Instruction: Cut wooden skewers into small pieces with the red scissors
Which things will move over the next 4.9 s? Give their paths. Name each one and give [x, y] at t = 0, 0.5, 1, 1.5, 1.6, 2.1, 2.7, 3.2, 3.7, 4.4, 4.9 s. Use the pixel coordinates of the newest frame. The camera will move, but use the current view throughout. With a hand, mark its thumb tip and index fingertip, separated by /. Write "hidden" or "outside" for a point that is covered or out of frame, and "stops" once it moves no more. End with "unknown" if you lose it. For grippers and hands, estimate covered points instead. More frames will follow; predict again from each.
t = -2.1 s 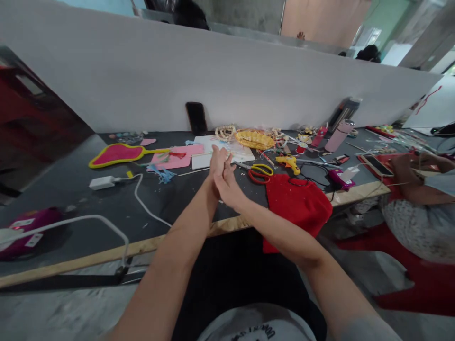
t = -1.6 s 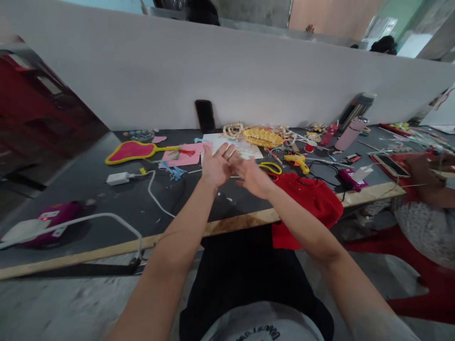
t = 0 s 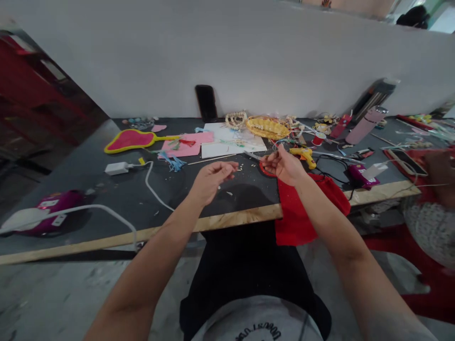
left hand: [228, 163]/[235, 167] [193, 156]/[192, 157] [239, 164]/[238, 151] [260, 172]/[256, 148] [262, 174]/[259, 148] [261, 173]/[259, 148] [238, 165]/[232, 147] [250, 178]/[253, 164] [236, 166]/[237, 151] [231, 166]/[237, 161] [229, 165]/[234, 165]
right hand: [280, 143]/[269, 158] [278, 145]/[265, 155] [277, 140]/[248, 149] [282, 141]/[251, 150] [282, 141]/[251, 150] [282, 141]/[252, 148] [284, 140]/[256, 145] [281, 141]/[255, 143] [280, 137]/[268, 150] [276, 141]/[259, 144] [273, 142]/[254, 147]

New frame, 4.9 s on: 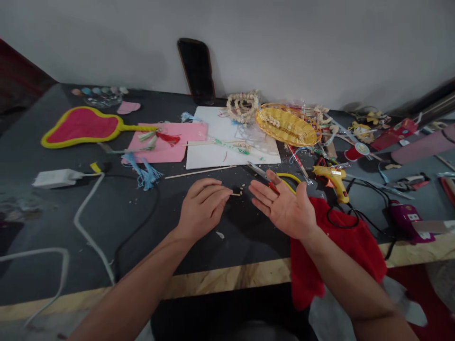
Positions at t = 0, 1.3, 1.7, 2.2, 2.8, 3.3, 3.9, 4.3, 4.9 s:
red and yellow handled scissors: [274, 182] [272, 181] [277, 173] [252, 204] stops
short wooden skewer piece: [235, 194] [234, 196] [233, 191] [230, 203] [229, 204] [231, 206] stops
left hand: [225, 196]/[234, 194] [228, 197]/[232, 196] [226, 193]/[229, 194] [232, 197]/[232, 195] [235, 200]/[232, 200] [235, 203]/[231, 203] [234, 204]/[230, 207] [235, 205]/[232, 210] [237, 208]/[232, 208]
right hand: [301, 175]/[268, 172] [276, 193]/[276, 178] [279, 189]/[284, 170] [250, 226]/[251, 187] [247, 226]/[253, 187] [247, 225]/[256, 198] stops

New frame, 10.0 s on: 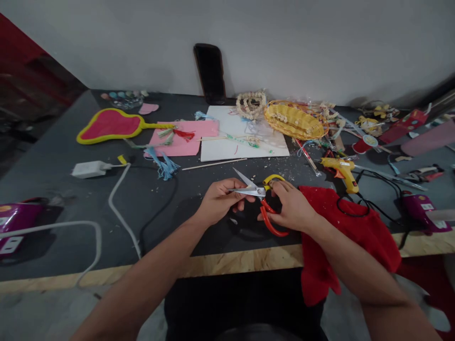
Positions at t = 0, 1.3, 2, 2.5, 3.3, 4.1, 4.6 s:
red and yellow handled scissors: [264, 194] [276, 182] [272, 187] [270, 189] [302, 169] [300, 173] [295, 172]
short wooden skewer piece: [245, 195] [253, 177] [249, 186] [248, 189] hidden hidden hidden
pink hand fan with yellow rim and handle: [112, 125] [112, 125] [105, 122] [105, 122] [142, 100] [186, 234] [184, 225]
left hand: [250, 193]/[246, 195] [233, 172]/[232, 165] [168, 130]/[164, 130] [160, 119]/[158, 118] [192, 185]/[215, 179] [214, 303]/[249, 296] [209, 135]/[207, 125]
right hand: [259, 214]/[265, 190] [266, 200]/[279, 187] [265, 204]/[276, 190] [264, 208]/[274, 192] [287, 178]/[293, 165] [285, 178]/[291, 165] [282, 180]/[289, 170]

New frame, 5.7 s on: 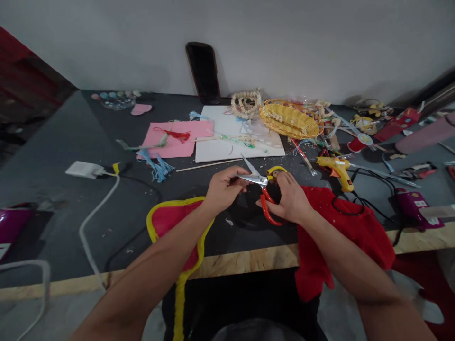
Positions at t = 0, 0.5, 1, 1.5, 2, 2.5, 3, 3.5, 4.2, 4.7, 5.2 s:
left hand: [251, 179]/[250, 180] [251, 178]/[252, 179] [253, 182]/[252, 185] [253, 181]/[252, 183] [253, 180]/[251, 182] [253, 180]/[253, 184] [253, 180]/[253, 187] stops
right hand: [257, 200]/[267, 182] [257, 201]/[267, 181] [257, 203]/[267, 179] [256, 204]/[267, 181] [255, 204]/[267, 179] [257, 203]/[267, 183] [257, 204]/[267, 181] [258, 206]/[269, 192] [258, 208]/[269, 193] [258, 208]/[265, 182] [257, 205]/[266, 186]

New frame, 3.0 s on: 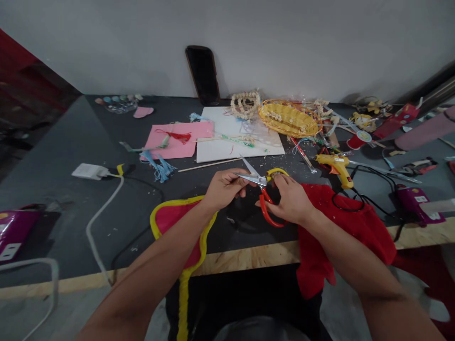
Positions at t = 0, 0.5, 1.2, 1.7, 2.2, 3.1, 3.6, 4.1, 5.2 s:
right hand: [258, 202]/[267, 179] [258, 203]/[270, 190] [259, 205]/[269, 191] [258, 205]/[265, 180] [258, 202]/[267, 184] [258, 203]/[266, 183] [259, 206]/[270, 195] [259, 205]/[265, 180] [258, 204]/[268, 189]

